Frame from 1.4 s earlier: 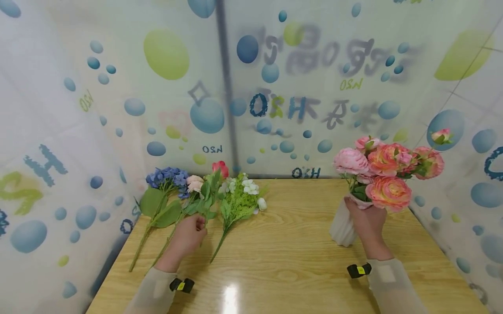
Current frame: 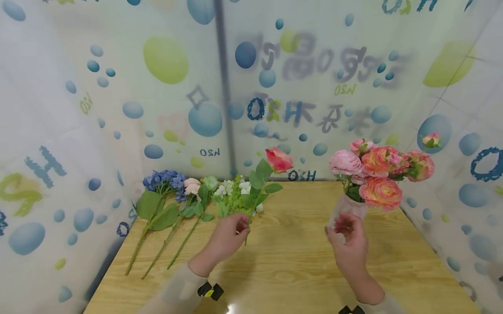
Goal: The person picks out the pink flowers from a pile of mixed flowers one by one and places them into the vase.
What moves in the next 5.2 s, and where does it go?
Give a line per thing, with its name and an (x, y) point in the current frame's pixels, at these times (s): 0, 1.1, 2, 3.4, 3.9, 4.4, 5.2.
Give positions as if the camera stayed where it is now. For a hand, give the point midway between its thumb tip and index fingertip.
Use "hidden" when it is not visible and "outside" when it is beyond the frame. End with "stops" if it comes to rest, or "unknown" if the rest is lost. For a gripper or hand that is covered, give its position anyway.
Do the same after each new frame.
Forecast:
coral-pink rose with leafy stem: (264, 173) (300, 200) (420, 194) (455, 198) (462, 194) (467, 190) (416, 172)
left hand: (246, 227) (272, 246) (312, 216) (349, 208) stops
right hand: (330, 220) (283, 218) (379, 201) (425, 190) unknown

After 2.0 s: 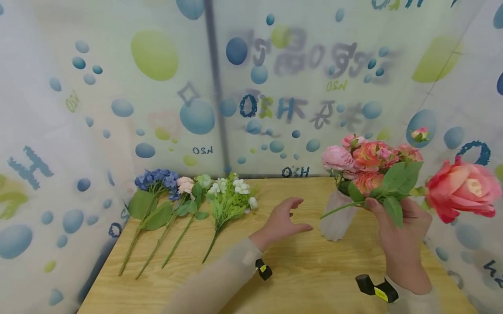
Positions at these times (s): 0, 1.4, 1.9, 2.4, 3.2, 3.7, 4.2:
coral-pink rose with leafy stem: (409, 188) (442, 191) (448, 187) (454, 183) (405, 167) (397, 171) hidden
left hand: (305, 212) (342, 203) stops
right hand: (369, 196) (413, 184) unknown

